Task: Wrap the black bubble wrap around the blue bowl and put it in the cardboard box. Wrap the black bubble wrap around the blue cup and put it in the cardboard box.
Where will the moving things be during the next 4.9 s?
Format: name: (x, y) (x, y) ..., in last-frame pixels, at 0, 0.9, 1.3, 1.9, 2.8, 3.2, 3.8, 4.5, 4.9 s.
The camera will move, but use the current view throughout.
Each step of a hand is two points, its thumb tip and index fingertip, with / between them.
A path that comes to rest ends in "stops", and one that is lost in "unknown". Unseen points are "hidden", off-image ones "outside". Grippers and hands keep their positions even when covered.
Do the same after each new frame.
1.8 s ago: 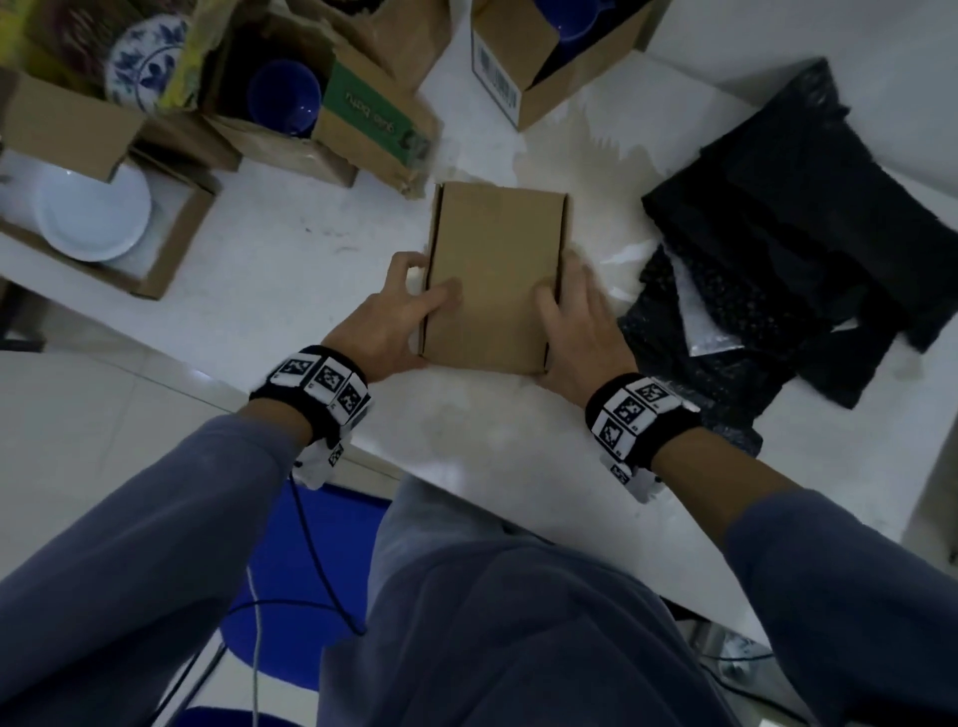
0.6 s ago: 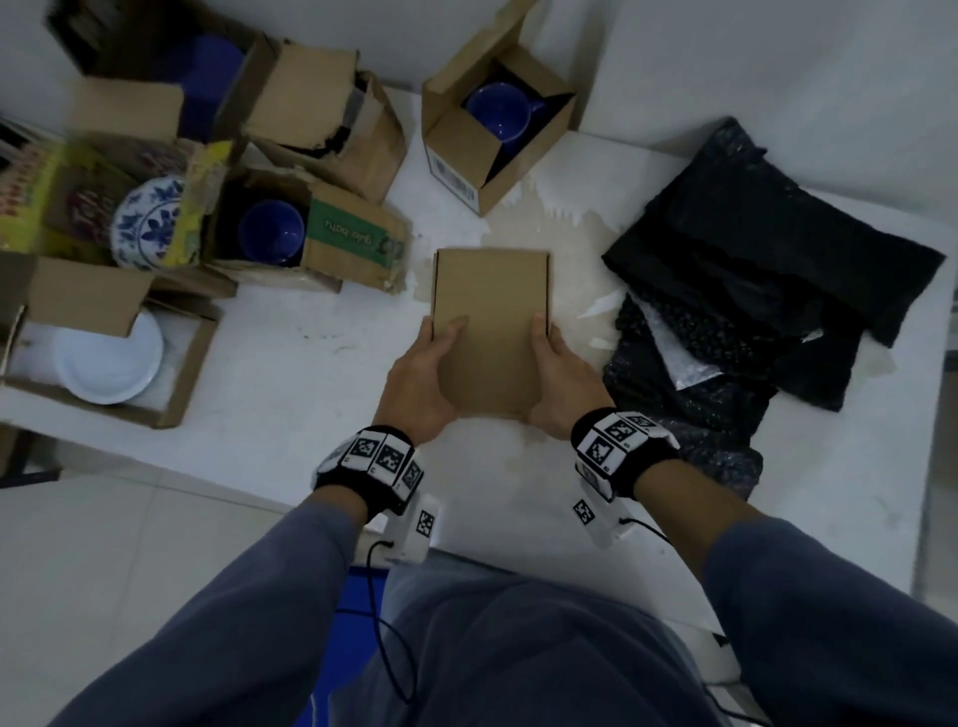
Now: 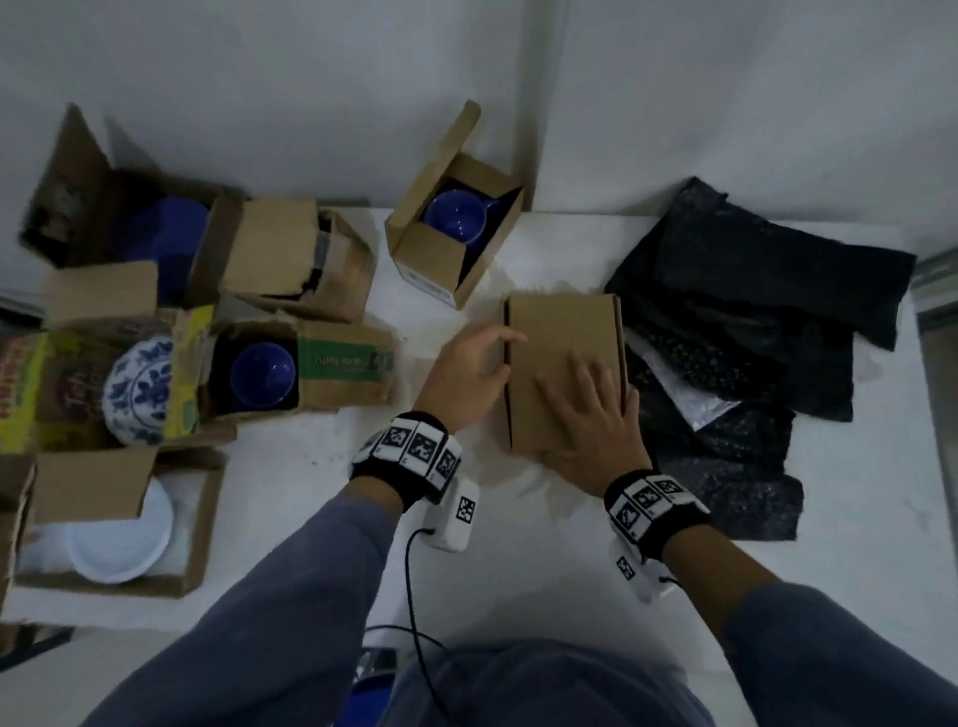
flat closed cardboard box: (564, 369) (611, 250) (593, 250) stops
small cardboard box with green tape: (284, 370) (284, 370) (284, 370) (284, 370) (284, 370) (284, 370) (273, 372) (420, 434) (467, 424)
small blue bowl: (262, 373) (262, 373) (262, 373) (262, 373) (262, 373) (262, 373) (256, 367) (418, 435) (469, 424)
pile of black bubble wrap: (756, 300) (837, 304) (851, 304) (837, 285) (758, 326) (760, 344) (746, 360) stops
black bubble wrap sheet: (726, 472) (726, 472) (726, 472) (726, 472) (695, 507) (675, 509) (644, 519) stops
clear bubble wrap piece: (686, 393) (686, 393) (686, 393) (686, 393) (666, 454) (651, 423) stops
left hand: (501, 367)/(525, 341) (478, 315)/(489, 284) (489, 316)/(498, 289) (583, 324)/(593, 282) (651, 473)/(675, 436) (596, 438)/(624, 422) (272, 444)/(274, 408) (403, 488)/(395, 442) (435, 470)/(418, 392)
right hand: (531, 455)/(543, 377) (585, 302)/(612, 267) (638, 274)/(669, 250) (745, 301)/(814, 280) (702, 356)/(731, 328) (721, 384)/(741, 371) (475, 453)/(478, 456) (461, 427)/(475, 399) (513, 397)/(521, 365)

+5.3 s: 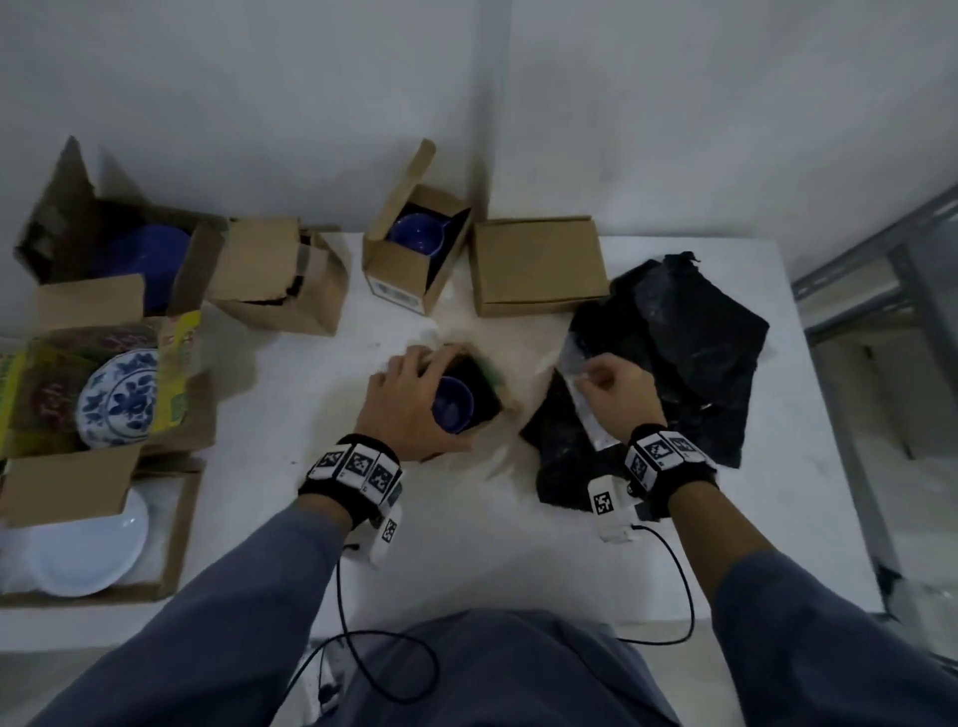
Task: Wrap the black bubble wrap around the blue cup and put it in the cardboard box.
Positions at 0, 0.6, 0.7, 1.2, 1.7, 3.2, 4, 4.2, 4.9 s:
small cardboard box with green tape: (457, 399) (489, 395) (503, 392) (488, 447) hidden (469, 383) (472, 382) (472, 382) (485, 383)
small blue bowl: (449, 403) (478, 405) (488, 403) hidden hidden hidden hidden hidden hidden
black bubble wrap sheet: hidden (623, 348) (622, 347) (502, 371) (474, 396) (485, 376) (484, 377) (484, 380) (488, 373)
pile of black bubble wrap: (681, 345) (701, 326) (705, 321) (679, 345) stops
left hand: (472, 449)/(453, 351) (492, 397)/(433, 377) (514, 374)/(471, 353) (462, 363)/(456, 346) (419, 397)/(376, 341) (484, 428)/(474, 385) (471, 426)/(472, 378) (462, 434)/(469, 396) (525, 422)/(496, 376)
right hand: (577, 378)/(580, 374) (641, 359)/(647, 328) (634, 359)/(630, 327) (544, 388)/(533, 361) (533, 377)/(544, 346) (499, 399)/(486, 360) (509, 403)/(487, 369) (518, 407)/(503, 381) (518, 390)/(529, 374)

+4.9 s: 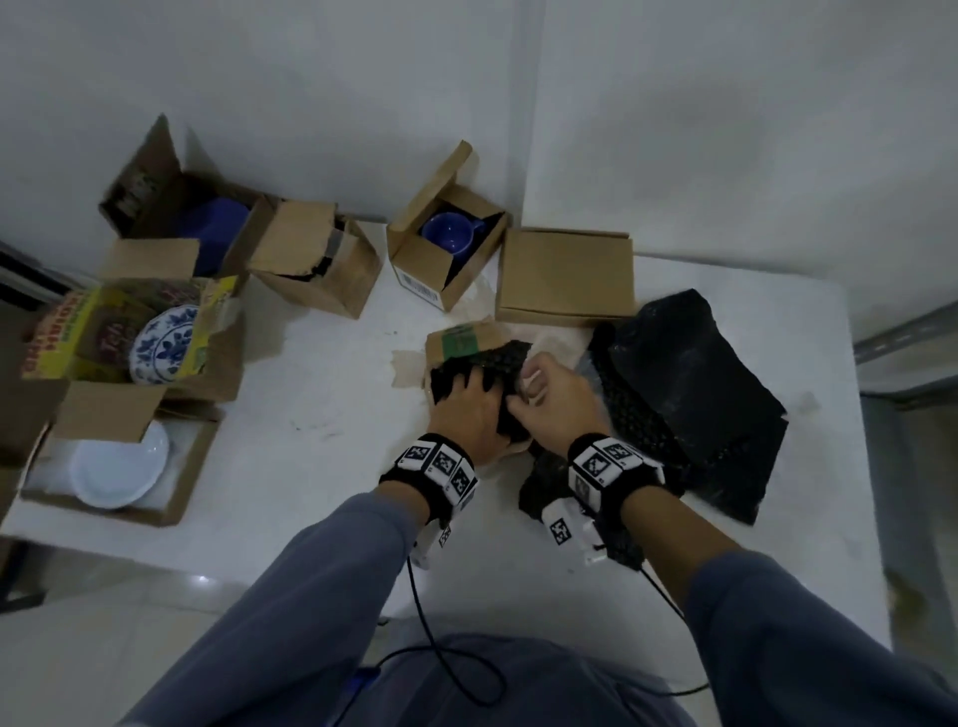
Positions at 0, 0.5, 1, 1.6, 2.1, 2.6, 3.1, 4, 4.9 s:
left hand: (517, 431)/(498, 380) (522, 424)/(485, 383) (534, 415)/(488, 386) (526, 423)/(490, 393) (526, 412)/(491, 399) (526, 417)/(491, 397) (527, 414)/(498, 394) (510, 410)/(495, 391) (494, 418)/(474, 382)
right hand: (510, 396)/(525, 382) (525, 387)/(526, 380) (513, 386)/(524, 375) (514, 388)/(519, 379) (523, 398)/(525, 384) (515, 394)/(524, 383) (519, 390)/(535, 380) (515, 385)/(531, 376) (505, 399)/(504, 377)

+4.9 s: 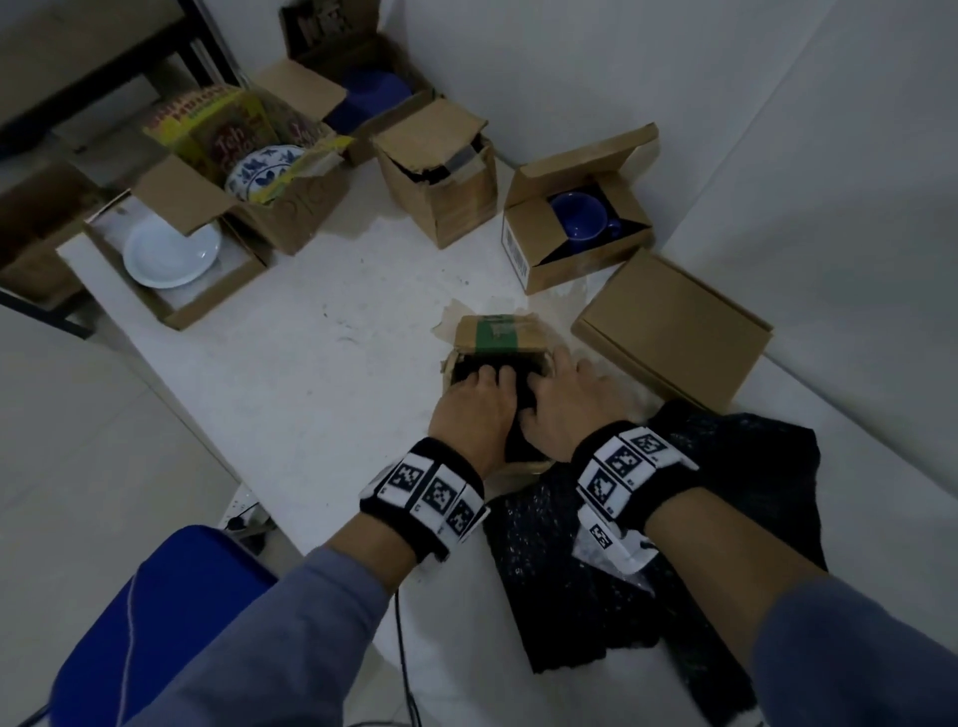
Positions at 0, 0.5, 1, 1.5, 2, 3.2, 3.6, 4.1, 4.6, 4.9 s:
small cardboard box with green tape: (500, 390) (499, 389) (500, 390) (495, 386) (489, 367) (491, 368) (493, 388) stops
black bubble wrap sheet: (518, 393) (519, 395) (521, 401) (516, 396) (514, 395) (510, 404) (515, 412) (523, 416) stops
left hand: (502, 422)/(507, 375) (493, 423)/(502, 367) (500, 427)/(514, 370) (509, 425)/(510, 373) (478, 431)/(509, 362) (489, 422)/(523, 360) (484, 430)/(525, 373) (489, 443)/(539, 397) (480, 450)/(527, 407) (486, 448)/(533, 402)
right hand: (525, 410)/(539, 389) (535, 459)/(539, 390) (539, 445)/(538, 393) (537, 410)/(537, 407) (529, 379)/(528, 379) (528, 391)/(535, 376) (555, 411)/(543, 364) (574, 404)/(566, 388) (575, 413)/(562, 402) (574, 410)/(557, 405)

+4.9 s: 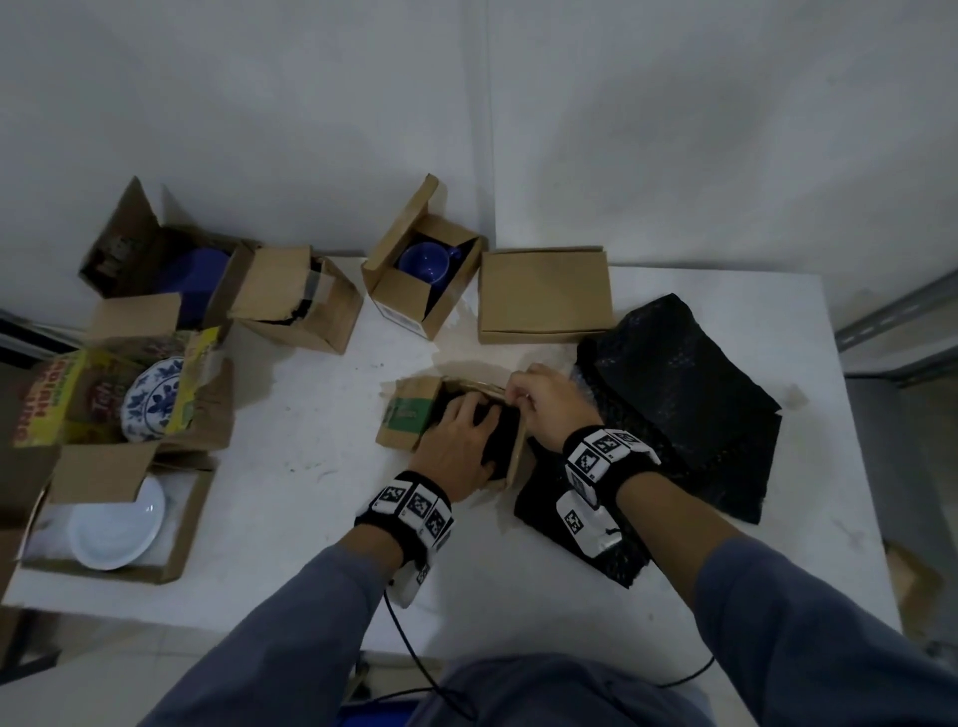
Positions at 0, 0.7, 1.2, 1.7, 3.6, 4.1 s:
left hand: (487, 470)/(493, 414) (489, 458)/(476, 415) (495, 453)/(461, 388) (488, 466)/(471, 404) unknown
right hand: (524, 399)/(511, 405) (503, 447)/(518, 423) (504, 458)/(513, 424) (506, 464)/(510, 426) unknown

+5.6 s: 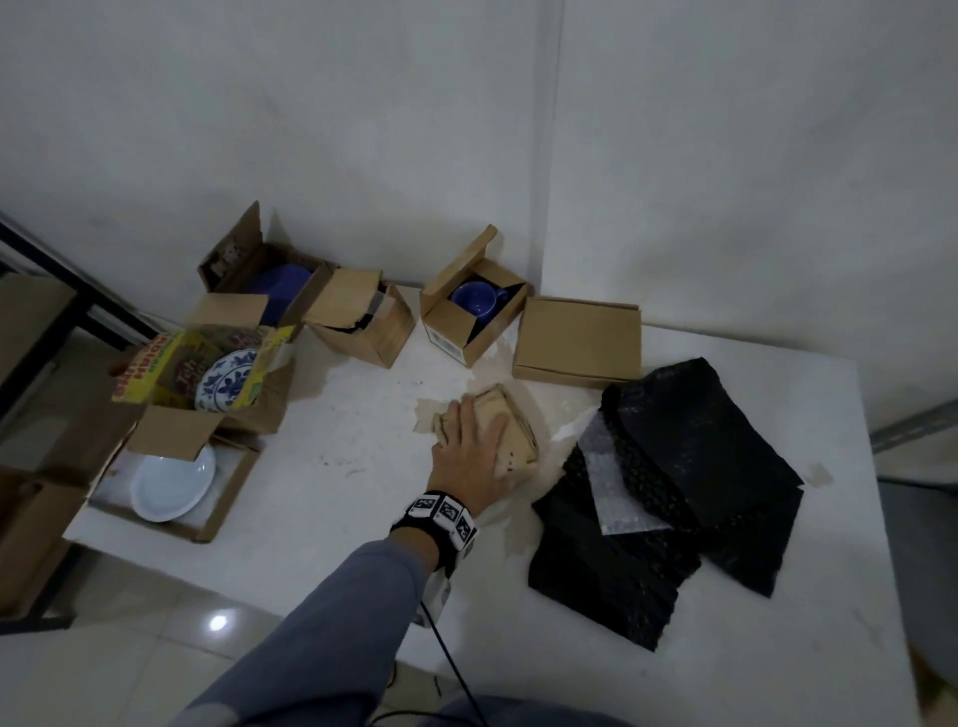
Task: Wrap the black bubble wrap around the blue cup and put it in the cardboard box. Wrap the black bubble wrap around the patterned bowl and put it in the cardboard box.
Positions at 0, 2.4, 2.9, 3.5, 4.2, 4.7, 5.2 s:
small cardboard box with green tape: hidden hidden (415, 389) hidden hidden (519, 298) (519, 298)
yellow printed cardboard box: (207, 372) (207, 372) (208, 375) hidden hidden (312, 432) (359, 449)
blue and white patterned bowl: (226, 381) (226, 381) (225, 377) hidden hidden (327, 437) (374, 447)

